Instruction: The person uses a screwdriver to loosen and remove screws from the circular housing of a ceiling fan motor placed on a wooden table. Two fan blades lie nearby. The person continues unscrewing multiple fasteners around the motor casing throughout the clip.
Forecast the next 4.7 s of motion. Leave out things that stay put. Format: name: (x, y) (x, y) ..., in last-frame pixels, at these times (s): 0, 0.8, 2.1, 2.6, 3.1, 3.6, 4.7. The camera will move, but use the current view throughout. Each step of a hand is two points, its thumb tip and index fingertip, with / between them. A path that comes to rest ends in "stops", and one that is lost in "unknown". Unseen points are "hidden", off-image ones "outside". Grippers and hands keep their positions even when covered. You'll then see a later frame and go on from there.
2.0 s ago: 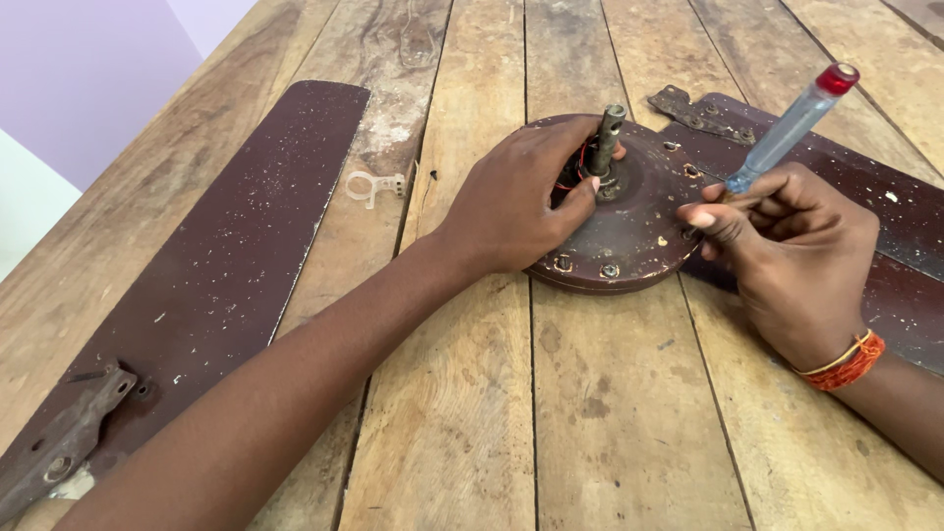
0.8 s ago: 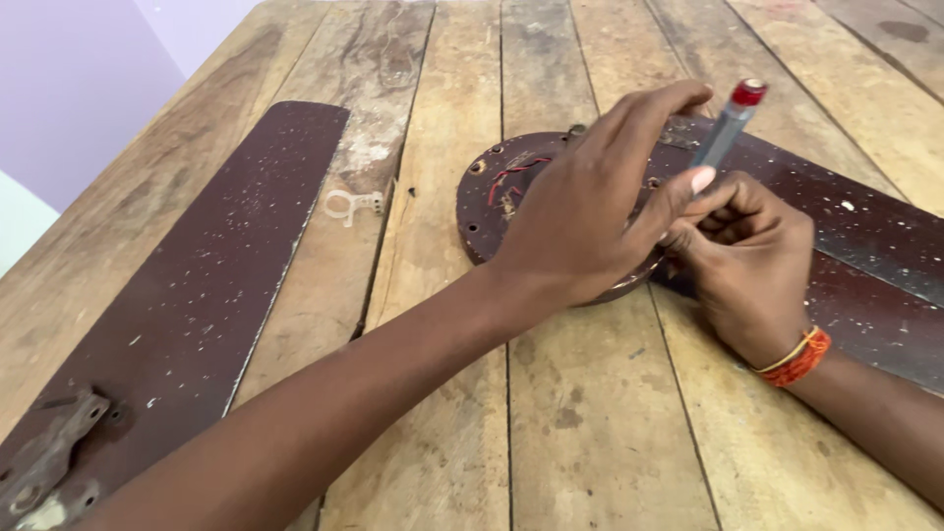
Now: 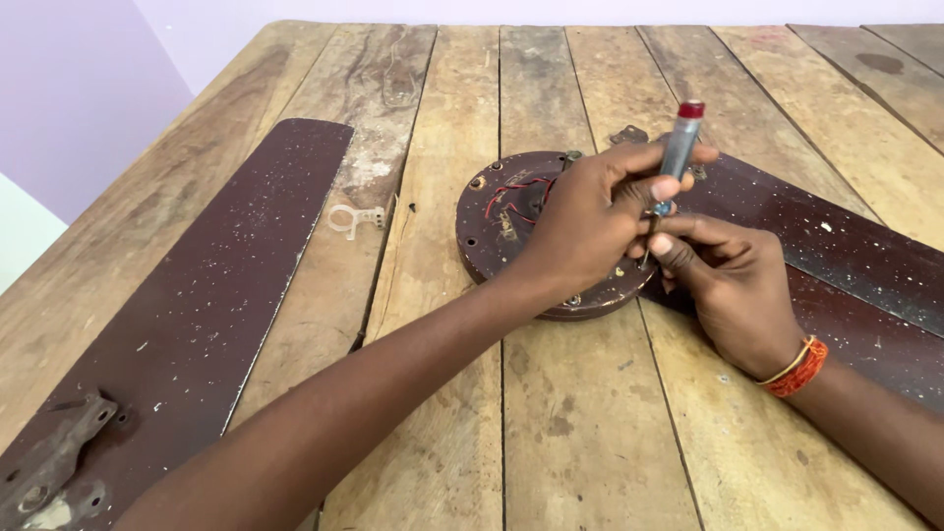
left hand: (675, 179)/(713, 153) (676, 189)/(695, 162) (684, 212)/(707, 173) (695, 196)/(720, 149) (665, 196)/(692, 155) (692, 196)/(709, 165) (673, 195)/(694, 149)
right hand: (653, 245)/(639, 230) (645, 251)/(651, 248) (643, 251)/(654, 248) (647, 249)/(643, 246) (653, 244)/(641, 233) (648, 249)/(646, 242) (651, 243)/(640, 234)

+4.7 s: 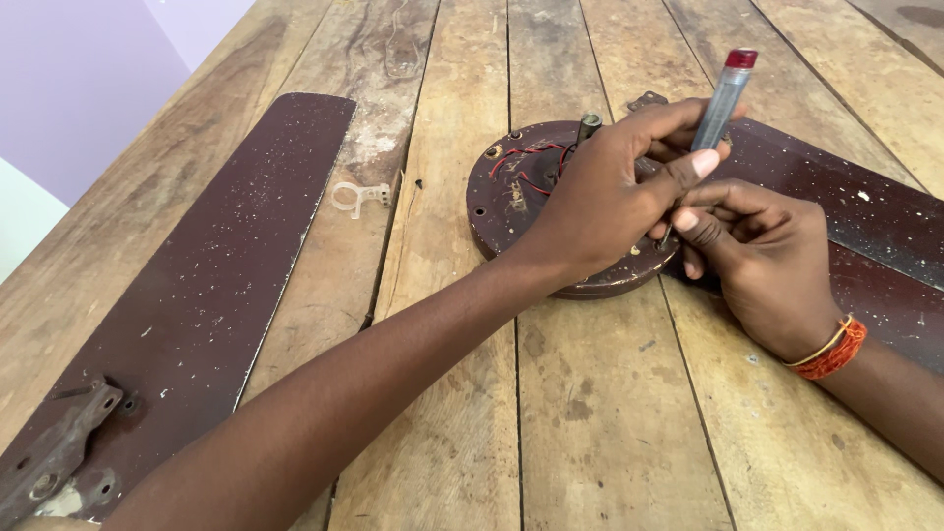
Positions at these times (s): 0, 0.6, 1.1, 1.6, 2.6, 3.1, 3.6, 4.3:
left hand: (703, 164)/(727, 113) (724, 166)/(748, 112) (720, 172)/(735, 129) (707, 159)/(735, 112) (717, 165)/(732, 109) (714, 170)/(716, 113) (691, 163)/(714, 97) (717, 177)/(722, 113)

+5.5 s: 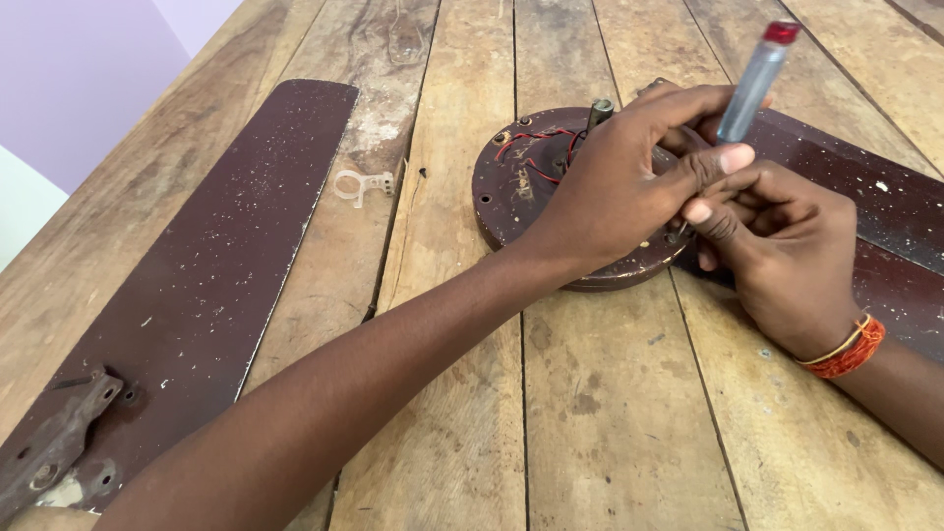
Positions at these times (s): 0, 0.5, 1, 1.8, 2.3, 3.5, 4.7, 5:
left hand: (748, 163)/(744, 107) (748, 168)/(751, 113) (749, 163)/(751, 97) (734, 155)/(757, 114) (748, 158)/(764, 119) (751, 172)/(760, 125) (746, 170)/(765, 127) (748, 173)/(754, 123)

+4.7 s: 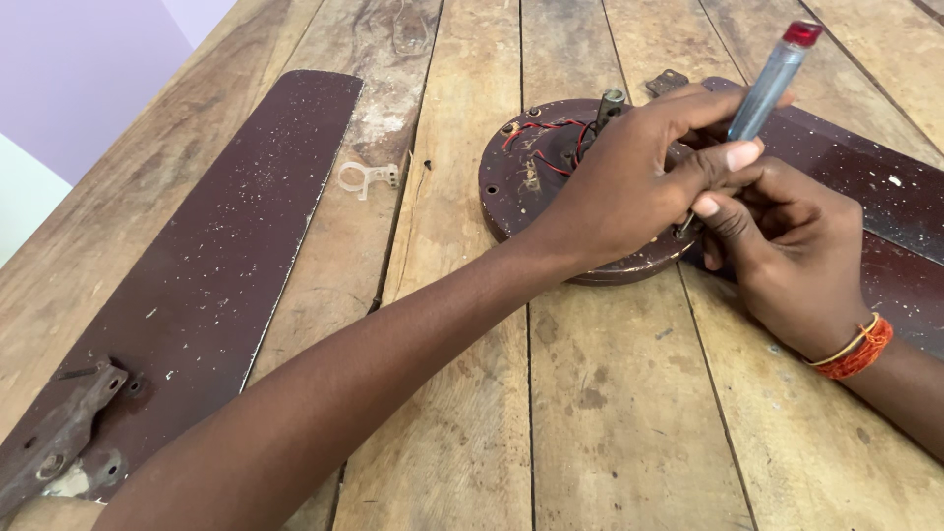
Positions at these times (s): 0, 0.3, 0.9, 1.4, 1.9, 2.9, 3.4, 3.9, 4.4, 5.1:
left hand: (755, 160)/(775, 115) (758, 163)/(764, 111) (743, 153)/(756, 76) (755, 161)/(763, 107) (753, 156)/(759, 93) (754, 163)/(759, 118) (757, 165)/(758, 110) (761, 152)/(773, 116) (750, 154)/(776, 113) (757, 172)/(766, 129)

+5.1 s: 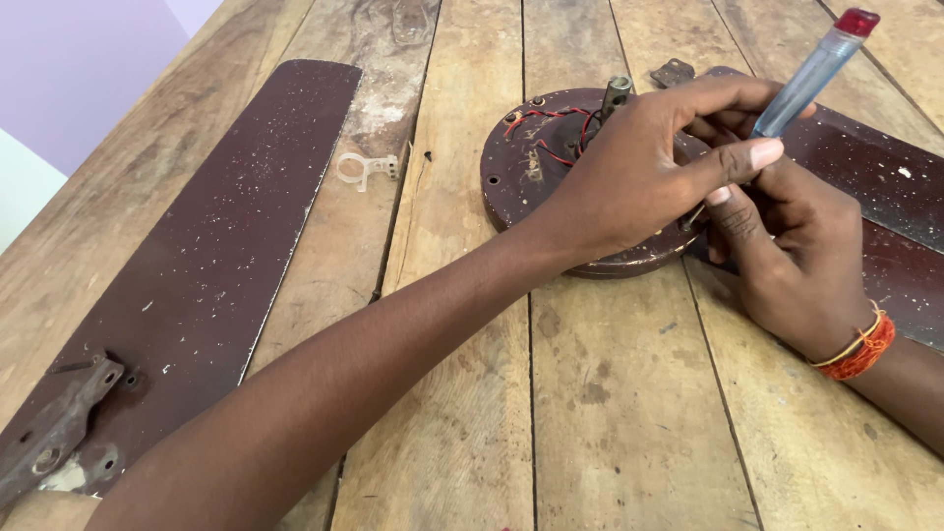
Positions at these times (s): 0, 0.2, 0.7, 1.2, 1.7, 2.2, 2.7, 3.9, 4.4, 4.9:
right hand: (713, 191)/(703, 181) (711, 192)/(702, 174) (712, 187)/(703, 149) (711, 185)/(705, 132) (715, 182)/(704, 136) (713, 184)/(707, 132) (720, 185)/(703, 151) (703, 189)/(703, 178) stops

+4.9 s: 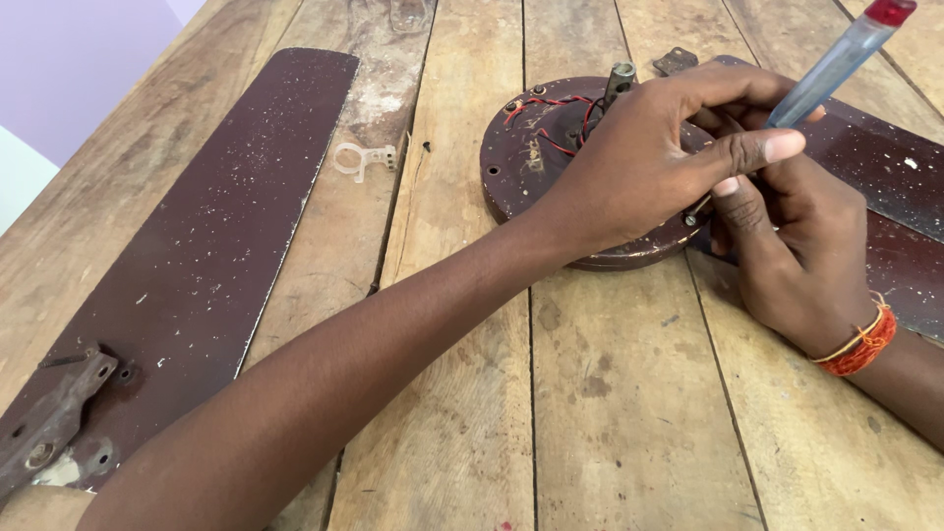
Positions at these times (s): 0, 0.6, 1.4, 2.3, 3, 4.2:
screwdriver with clear blue handle and red cap: (795, 105) (786, 105) (777, 107) (787, 107) (769, 100) (775, 104)
left hand: (787, 158)/(782, 111) (785, 154)/(798, 114) (777, 164)/(806, 107) (779, 158)/(790, 90) (780, 137)/(807, 91) (776, 150)/(789, 83)

